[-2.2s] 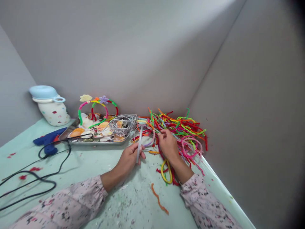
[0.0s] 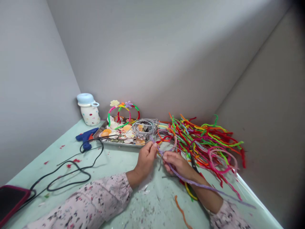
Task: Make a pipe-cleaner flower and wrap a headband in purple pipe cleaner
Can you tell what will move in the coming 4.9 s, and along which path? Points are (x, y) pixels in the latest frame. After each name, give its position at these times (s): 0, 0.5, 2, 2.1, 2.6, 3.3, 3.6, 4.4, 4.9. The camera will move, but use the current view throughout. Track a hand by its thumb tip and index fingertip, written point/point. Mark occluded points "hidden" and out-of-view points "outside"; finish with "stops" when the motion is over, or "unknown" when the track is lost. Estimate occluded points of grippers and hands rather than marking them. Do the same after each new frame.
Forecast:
purple pipe cleaner: (198, 184) (201, 198) (197, 204) (197, 204) (189, 205) (177, 195) (183, 195) (175, 198) (178, 200)
left hand: (156, 144)/(156, 153) (159, 145)/(158, 152) (155, 143)/(153, 151) (155, 143)/(154, 151) (154, 141)/(155, 149) (159, 145)/(158, 152) (158, 145)/(156, 153) (160, 147)/(156, 155) (161, 149)/(160, 155)
right hand: (163, 157)/(164, 163) (162, 154)/(159, 162) (165, 161)/(168, 169) (165, 162)/(168, 169) (162, 162)/(165, 170) (163, 159)/(165, 165) (160, 161)/(167, 168) (160, 160)/(161, 167) (161, 158)/(163, 167)

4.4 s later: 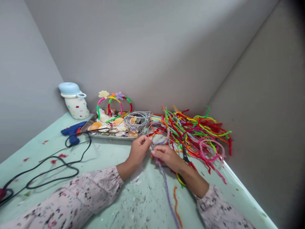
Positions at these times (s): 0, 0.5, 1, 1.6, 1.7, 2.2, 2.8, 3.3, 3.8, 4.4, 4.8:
purple pipe cleaner: (166, 186) (169, 187) (171, 190) (167, 188) (166, 188) (165, 188) (166, 190) (163, 190) stops
left hand: (153, 138)/(149, 146) (154, 140)/(152, 146) (151, 142)/(148, 147) (151, 139)/(155, 143) (151, 139)/(155, 142) (154, 141)/(154, 145) (150, 144)/(151, 146) (154, 140)/(155, 144) (154, 140)/(150, 146) (152, 139)/(148, 144) (152, 137)/(147, 143)

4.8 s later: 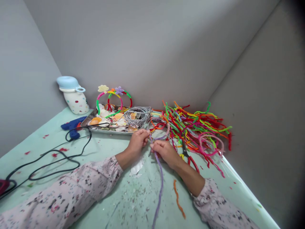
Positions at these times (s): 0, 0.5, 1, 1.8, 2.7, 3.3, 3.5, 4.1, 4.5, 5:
purple pipe cleaner: (162, 181) (158, 183) (163, 180) (154, 184) (165, 182) (166, 182) (170, 179) (165, 186) (164, 180) (153, 185)
thin silver metal headband: (150, 147) (148, 146) (149, 147) (148, 147) (148, 150) (150, 150) (151, 150) (148, 149) (145, 152) (145, 151)
left hand: (151, 132)/(147, 138) (150, 135)/(146, 138) (151, 132)/(148, 137) (152, 136)/(149, 139) (150, 134)/(151, 136) (151, 133)/(153, 135) (153, 133)/(156, 137) (154, 136)/(150, 141) (150, 129)/(151, 134) (152, 132)/(150, 138)
right hand: (151, 145)/(153, 153) (151, 151)/(152, 155) (154, 141)/(150, 147) (152, 150)/(152, 154) (151, 150)/(155, 155) (154, 147)/(155, 154) (156, 145)/(157, 151) (152, 151)/(152, 154) (152, 145)/(147, 154) (150, 154)/(152, 161)

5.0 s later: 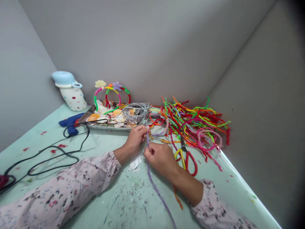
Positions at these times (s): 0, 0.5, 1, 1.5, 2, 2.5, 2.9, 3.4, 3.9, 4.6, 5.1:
purple pipe cleaner: (151, 179) (158, 176) (159, 170) (158, 172) (155, 170) (150, 170) (147, 171) (141, 168) (153, 167) (155, 171) (147, 166)
right hand: (149, 149)/(151, 156) (151, 141)/(154, 150) (152, 139)/(147, 144) (153, 146)/(155, 151) (152, 137)/(146, 145) (148, 141)/(149, 148) (151, 146)/(155, 153) (152, 136)/(148, 144) (150, 140)/(151, 146) (154, 144)/(154, 148) (151, 140)/(147, 143)

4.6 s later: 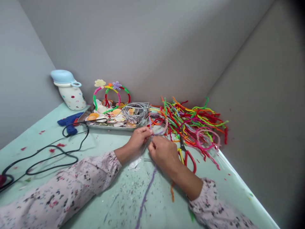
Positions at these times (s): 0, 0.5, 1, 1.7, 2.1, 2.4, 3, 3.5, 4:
purple pipe cleaner: (155, 170) (147, 165) (152, 165) (150, 165) (153, 162) (156, 158) (149, 156) (151, 156) (146, 153)
right hand: (153, 143)/(153, 147) (151, 139)/(147, 142) (150, 140)/(154, 147) (151, 142)/(152, 147) (152, 137)/(149, 143) (156, 136)/(150, 141) (148, 140)/(151, 148) (149, 143)/(156, 148) (149, 140)/(145, 147)

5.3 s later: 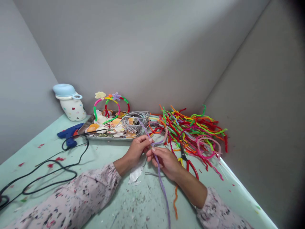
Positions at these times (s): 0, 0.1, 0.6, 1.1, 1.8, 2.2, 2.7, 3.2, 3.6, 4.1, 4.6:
purple pipe cleaner: (157, 162) (157, 161) (155, 162) (154, 159) (155, 155) (151, 154) (153, 150) (149, 150) (150, 148) (148, 139) (147, 136)
right hand: (153, 148)/(148, 154) (152, 149)/(147, 156) (147, 151)/(151, 164) (151, 152)/(148, 158) (154, 148)/(148, 153) (150, 154)/(147, 160) (156, 147)/(149, 157) (147, 157)/(151, 165) (149, 154)/(156, 162) (150, 156)/(149, 160) (148, 161)/(154, 164)

